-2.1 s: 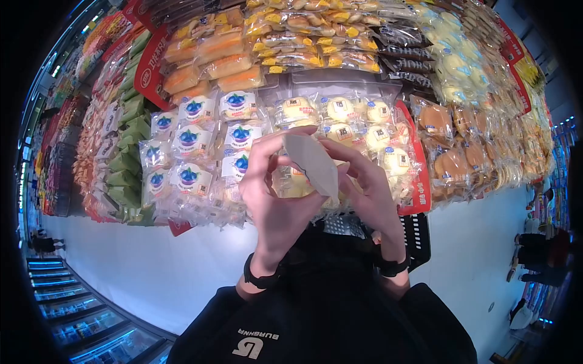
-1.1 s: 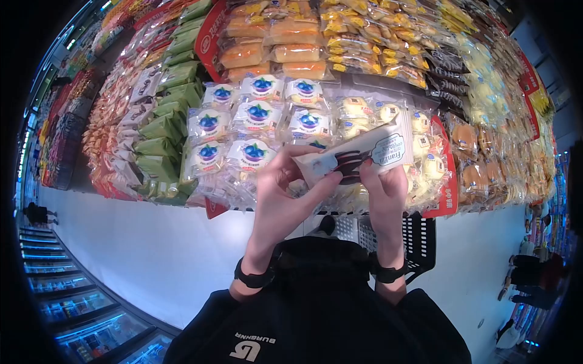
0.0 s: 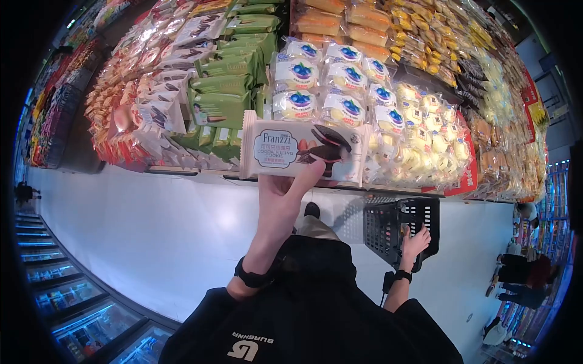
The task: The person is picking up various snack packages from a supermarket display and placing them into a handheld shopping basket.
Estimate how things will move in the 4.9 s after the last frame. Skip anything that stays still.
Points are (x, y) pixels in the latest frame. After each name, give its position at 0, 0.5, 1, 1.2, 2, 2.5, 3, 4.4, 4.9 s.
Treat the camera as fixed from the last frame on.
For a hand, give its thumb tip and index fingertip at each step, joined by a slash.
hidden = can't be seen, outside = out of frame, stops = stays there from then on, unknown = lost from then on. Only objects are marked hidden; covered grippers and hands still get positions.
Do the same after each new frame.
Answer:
beige Franzzi cookie pack: (305, 150) (316, 123) (305, 113) (278, 108) (208, 93) (216, 96) (205, 98) (197, 33) (197, 33)
black shopping basket: (399, 227) (398, 223) (381, 225) (368, 225) (329, 219) (296, 211) (294, 217) stops
left hand: (318, 164)/(313, 141) (335, 120)/(330, 101) (311, 103)/(310, 83) (259, 91)/(266, 74) (165, 81)/(175, 94) (164, 84)/(193, 87) (153, 96)/(176, 86) (148, 136)/(158, 125) (214, 214)/(224, 214)
right hand: (409, 229)/(425, 224) (407, 227)/(414, 227) (386, 217)/(391, 219) (374, 215)/(380, 216) (310, 210)/(324, 212) (316, 188)/(317, 197) (175, 97)/(168, 57) (174, 23)/(173, 13) (332, 179)/(327, 180)

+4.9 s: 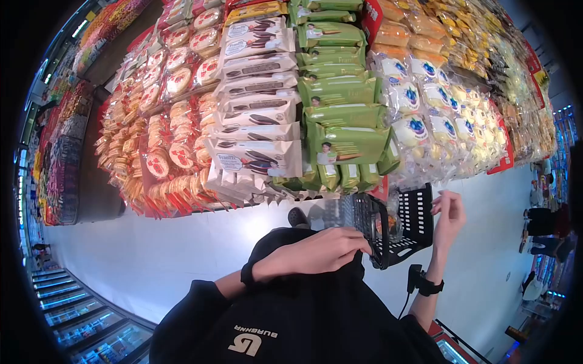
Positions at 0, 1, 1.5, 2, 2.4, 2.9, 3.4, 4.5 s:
black shopping basket: (392, 226) (421, 220) (393, 221) (407, 219) (421, 216) (427, 231) (397, 262) (389, 231)
orange rice cracker packet: hidden hidden (379, 226) (382, 229) (385, 231) (393, 255) (339, 272) (274, 255)
left hand: (358, 254)/(368, 251) (390, 243)/(394, 241) (386, 254)/(381, 252) unknown
right hand: (445, 194)/(439, 194) (390, 231)/(390, 232) (383, 222)/(380, 216) unknown

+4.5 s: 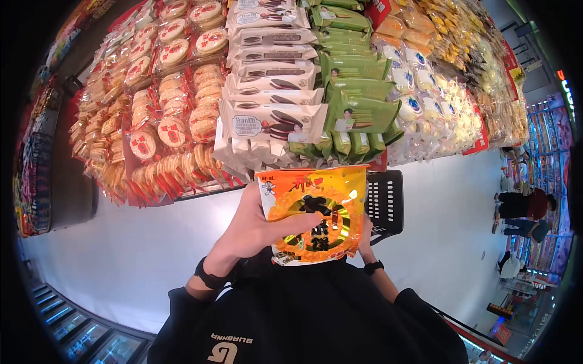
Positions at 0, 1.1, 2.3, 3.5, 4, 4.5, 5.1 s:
black shopping basket: (381, 205) (342, 211) (249, 209) (249, 209) (249, 209) (322, 204) (276, 207)
orange rice cracker packet: (314, 216) (224, 123) (245, 125) (223, 113) (248, 93) (194, 103) (118, 127)
left hand: (317, 219)/(315, 184) (222, 121)/(234, 99) (213, 124)/(220, 127) (194, 106)/(199, 113) (208, 88)/(223, 90) (156, 105)/(175, 97) (97, 127)/(115, 118)
right hand: (353, 214)/(355, 210) (301, 240)/(305, 234) (273, 120)/(287, 107) (291, 123)/(305, 103) (357, 204)/(347, 208) (295, 229)/(313, 227) (267, 222)/(278, 222)

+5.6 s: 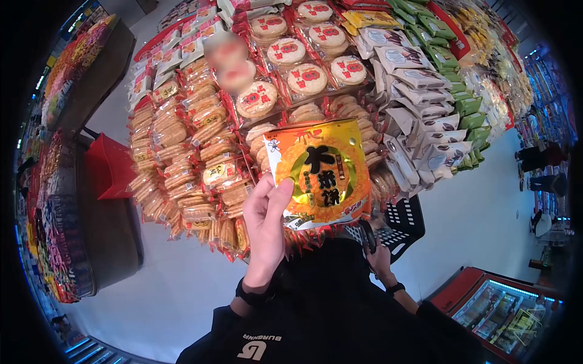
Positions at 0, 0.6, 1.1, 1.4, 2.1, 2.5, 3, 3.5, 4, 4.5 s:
black shopping basket: (394, 226) (418, 223) stops
orange rice cracker packet: (319, 174) (336, 182) (333, 176) (334, 177) (339, 175) (339, 175) (344, 177) (344, 177) outside outside
left hand: (286, 183)/(292, 186) (303, 186)/(310, 188) (299, 189)/(303, 180) (301, 186)/(307, 182) (301, 179)/(308, 182) (298, 176)/(307, 179) (300, 180)/(309, 179) (307, 183)/(321, 191) (287, 181)/(308, 181) (265, 164)/(282, 166)
right hand: (365, 244)/(373, 242) (409, 214)/(410, 213) (365, 186)/(384, 145) (366, 186)/(386, 144) (339, 224)/(360, 167) (339, 223)/(355, 172) (337, 227)/(370, 169) (374, 209)/(367, 177) (418, 2)/outside outside

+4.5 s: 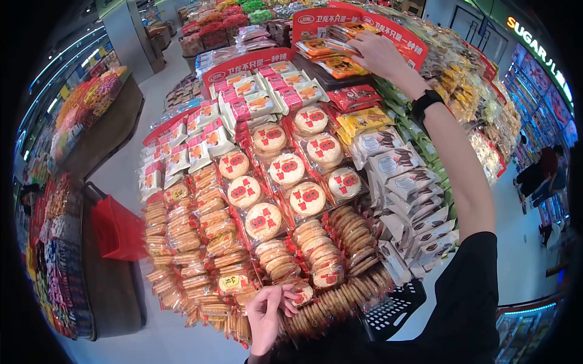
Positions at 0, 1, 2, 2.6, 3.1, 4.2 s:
black shopping basket: (394, 308) (394, 308) (397, 307) (404, 302) (414, 299) (422, 292)
orange rice cracker packet: (344, 45) (371, 44) hidden hidden hidden hidden
left hand: (276, 288)/(290, 287) (282, 298)/(296, 296) (376, 342)/(384, 332) (390, 325)/(391, 320) (381, 322)/(383, 321) (384, 321)/(386, 320)
right hand: (353, 56)/(351, 45) (350, 62)/(348, 47) (362, 333)/(368, 322) (366, 330)/(363, 326) (377, 312)/(376, 311) (380, 303)/(376, 306)

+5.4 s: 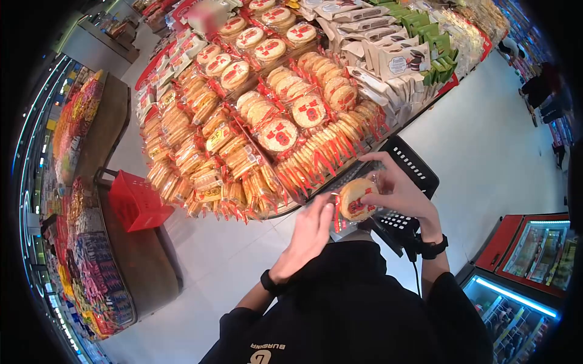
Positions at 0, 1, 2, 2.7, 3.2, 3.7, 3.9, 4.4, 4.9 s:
clear and red pack of round rice crackers: (358, 199) (300, 148) (320, 124) (315, 118) (332, 119) (328, 121) (321, 117) (305, 116) (306, 139)
left hand: (327, 204)/(331, 195) (279, 160)/(288, 170) (298, 147)/(303, 124) (311, 137)/(298, 126) (321, 139)/(295, 117) (318, 143)/(296, 120) (310, 140)/(286, 119) (311, 154)/(301, 141) (307, 156)/(293, 143)
right hand: (363, 201)/(361, 164) (319, 135)/(318, 123) (333, 134)/(332, 113) (328, 133)/(342, 94) (344, 118)/(336, 103) (353, 114)/(333, 103) (338, 123)/(337, 98) (320, 124)/(317, 113) (319, 137)/(322, 119)

